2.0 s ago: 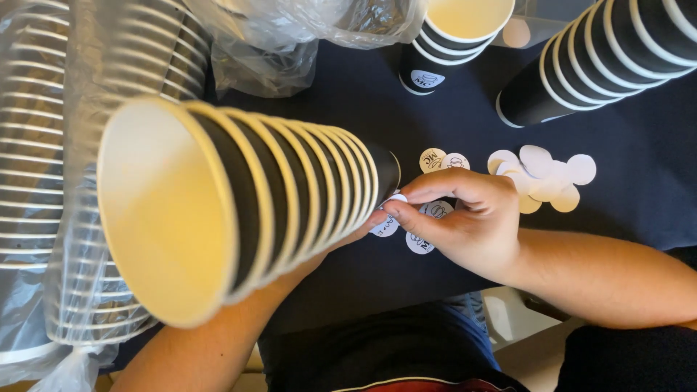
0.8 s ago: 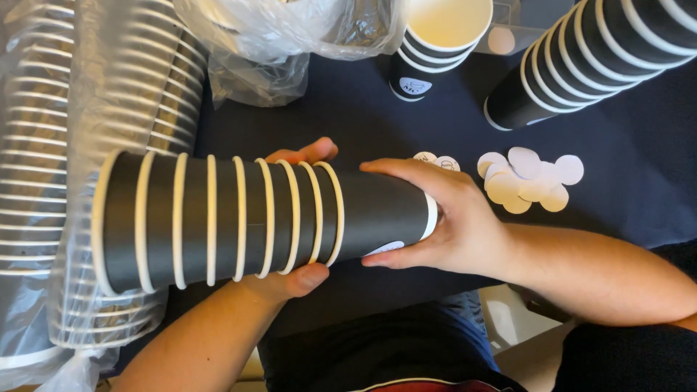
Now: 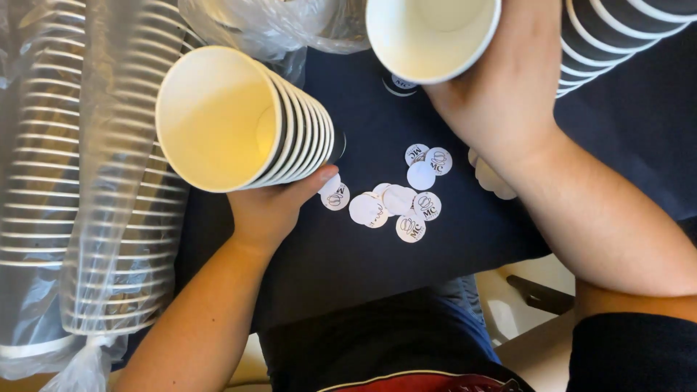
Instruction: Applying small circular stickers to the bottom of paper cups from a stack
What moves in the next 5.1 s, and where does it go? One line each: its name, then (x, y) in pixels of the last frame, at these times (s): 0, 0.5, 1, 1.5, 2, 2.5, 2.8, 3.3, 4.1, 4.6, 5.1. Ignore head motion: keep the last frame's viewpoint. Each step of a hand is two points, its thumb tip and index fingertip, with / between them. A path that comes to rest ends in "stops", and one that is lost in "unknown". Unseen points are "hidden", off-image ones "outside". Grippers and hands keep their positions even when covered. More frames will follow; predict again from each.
stack of black paper cups: (251, 125) (303, 95) (358, 81) stops
black paper cup: (433, 38) (444, 7) stops
round white logo sticker: (438, 161) (438, 161) (438, 161) (438, 159) (364, 185) (359, 185) (353, 189) (360, 204) (376, 203) stops
left hand: (330, 168)/(295, 136) (351, 166)/(301, 108) (351, 160)/(300, 94) (336, 172)/(296, 124) (358, 187)/(352, 187) (350, 179)/(346, 180) (349, 181)/(348, 182) (349, 187)/(349, 198) (361, 206)/(366, 199) (364, 209)/(364, 207) (365, 212)/(364, 211)
right hand: (429, 28)/outside (424, 76)/outside (453, 158)/(436, 140) (459, 152)/(448, 154) (374, 181)/(360, 179) (362, 197)/(355, 177) (362, 204)/(352, 181) (361, 219)/(353, 202) (390, 201)/(374, 191) (383, 202)/(368, 178) (383, 205)/(370, 182)

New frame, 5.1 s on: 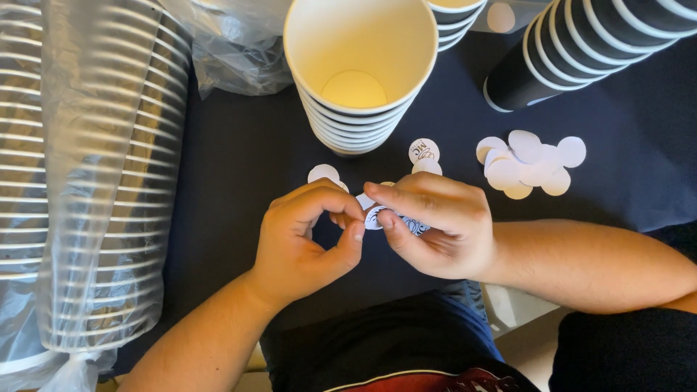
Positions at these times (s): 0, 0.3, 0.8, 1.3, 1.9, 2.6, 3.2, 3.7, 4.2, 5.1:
round white logo sticker: (376, 217) (380, 217) (382, 215) (380, 214) (380, 213) (379, 211) (372, 220) (384, 253) stops
left hand: (365, 222)/(364, 220) (368, 226)/(369, 223) (369, 225)/(373, 223) (369, 223)/(365, 220) (367, 225)/(367, 220) (364, 225)/(370, 222) (364, 223)/(352, 229) (354, 257)/(366, 247) (355, 262)/(370, 252) (350, 256)/(371, 254)
right hand: (385, 214)/(370, 189) (388, 215)/(371, 189) (389, 212)/(371, 183) (382, 211)/(367, 184) (378, 215)/(365, 187) (378, 215)/(368, 181) (381, 230)/(387, 217) (387, 265)/(393, 255) (391, 271)/(390, 263) (392, 268)/(396, 259)

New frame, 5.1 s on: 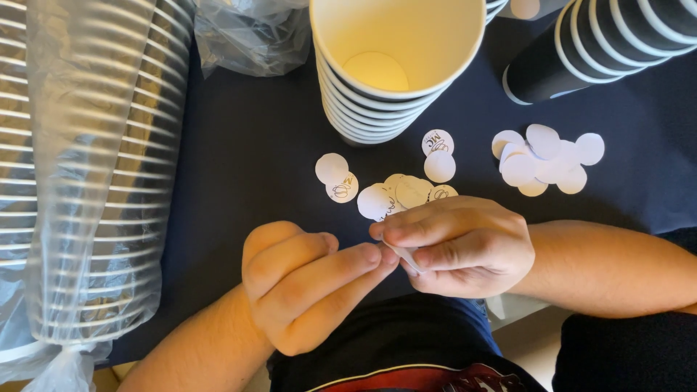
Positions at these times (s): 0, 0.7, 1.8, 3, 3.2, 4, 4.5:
round white logo sticker: (404, 257) (403, 260) (404, 262) (405, 261) (405, 260) (408, 210) (396, 226)
left hand: (366, 256)/(388, 254) (376, 252)/(385, 259) (370, 270)/(385, 258) (371, 265)/(388, 252) (373, 256)/(390, 251) (382, 225)/(384, 222) (375, 232)/(372, 229)
right hand: (407, 267)/(413, 259) (409, 272)/(415, 262) (410, 275)/(413, 265) (405, 269)/(411, 263) (404, 268)/(412, 263) (402, 212)/(396, 194) (391, 228)/(387, 211)

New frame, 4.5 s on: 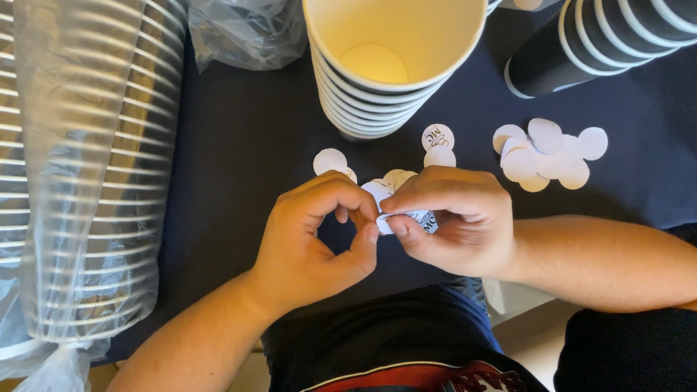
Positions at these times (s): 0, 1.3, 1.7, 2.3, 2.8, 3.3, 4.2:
stack of black paper cups: (386, 57) (386, 57) (386, 57) (386, 57) (287, 68) (277, 72) (272, 219)
black paper cup: hidden hidden hidden hidden (372, 132) (365, 136) (387, 156)
round white logo sticker: (396, 221) (378, 203) (401, 197) (428, 173) (405, 160) (394, 162) (424, 189)
round white sticker backing: hidden hidden (375, 200) (344, 192) stops
left hand: (375, 228)/(372, 225) (371, 224)/(369, 223) (364, 213)/(358, 217) (375, 164)/(307, 56) (346, 169)/(331, 103) (349, 178)/(323, 102) (359, 204)/(328, 157)
right hand: (392, 223)/(388, 206) (381, 252)/(384, 202) (418, 195)/(419, 186) (497, 186)/(442, 161) (425, 159)/(434, 121) (416, 161)/(423, 142) (426, 175)/(442, 166)

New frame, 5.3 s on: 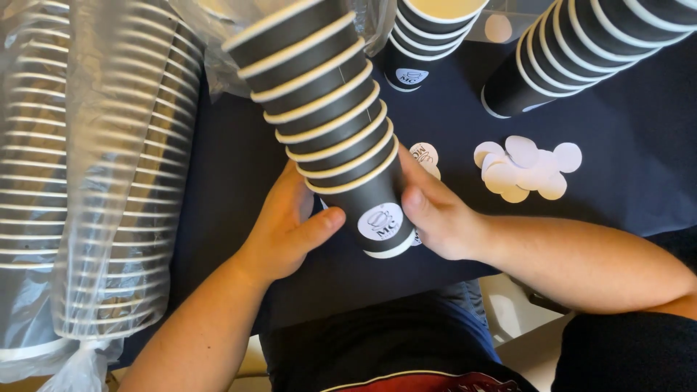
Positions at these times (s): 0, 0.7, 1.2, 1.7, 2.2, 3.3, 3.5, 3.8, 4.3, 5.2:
stack of black paper cups: (332, 125) (184, 165) (241, 126) (330, 93) (348, 88) (341, 79) stops
black paper cup: (368, 201) (371, 198) (400, 119) (445, 1) stops
round white logo sticker: (427, 206) (427, 206) (427, 206) (427, 206) (432, 208) (374, 268) (375, 266) (375, 269) (378, 272) (379, 272)
left hand: (340, 210)/(352, 152) (271, 204)/(238, 123) (321, 174)/(285, 134) (352, 160)/(304, 81) (343, 166)/(296, 94) (350, 258)/(347, 250) (350, 254)/(351, 247) (350, 255)/(354, 252) (349, 256)/(355, 253) (346, 266)/(355, 257)
right hand: (413, 193)/(352, 133) (369, 226)/(364, 150) unknown

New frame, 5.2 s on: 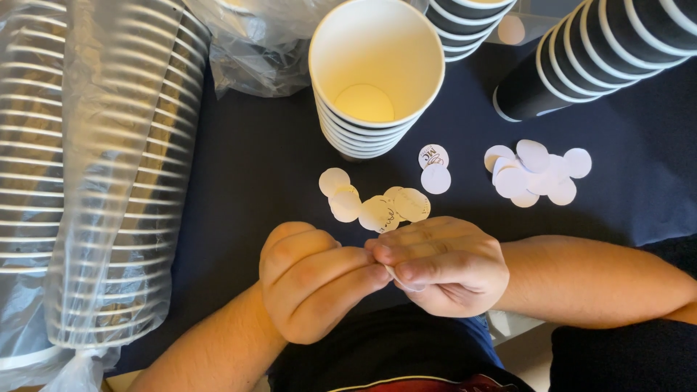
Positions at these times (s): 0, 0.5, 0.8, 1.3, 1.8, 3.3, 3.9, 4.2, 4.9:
stack of black paper cups: (375, 78) (375, 78) (375, 78) (375, 78) (375, 78) (375, 78) (375, 78) (352, 89) (361, 120)
round white logo sticker: (402, 280) (401, 276) (402, 277) (401, 276) (391, 269) (378, 214) (441, 149) (412, 159) (381, 210)
left hand: (368, 274)/(377, 265) (367, 267)/(377, 263) (373, 262)/(377, 260) (374, 264)/(377, 259) (372, 256)/(366, 255) (344, 214)/(336, 217) (362, 170)/(295, 90) (356, 165)/(344, 111) (313, 172)/(355, 136)
right hand: (396, 277)/(399, 270) (393, 274)/(394, 268) (391, 275)/(394, 268) (393, 275)/(395, 268) (393, 276)/(385, 261) (372, 238)/(370, 187) (462, 145)/(448, 142) (430, 153)/(421, 151) (400, 209)/(421, 188)

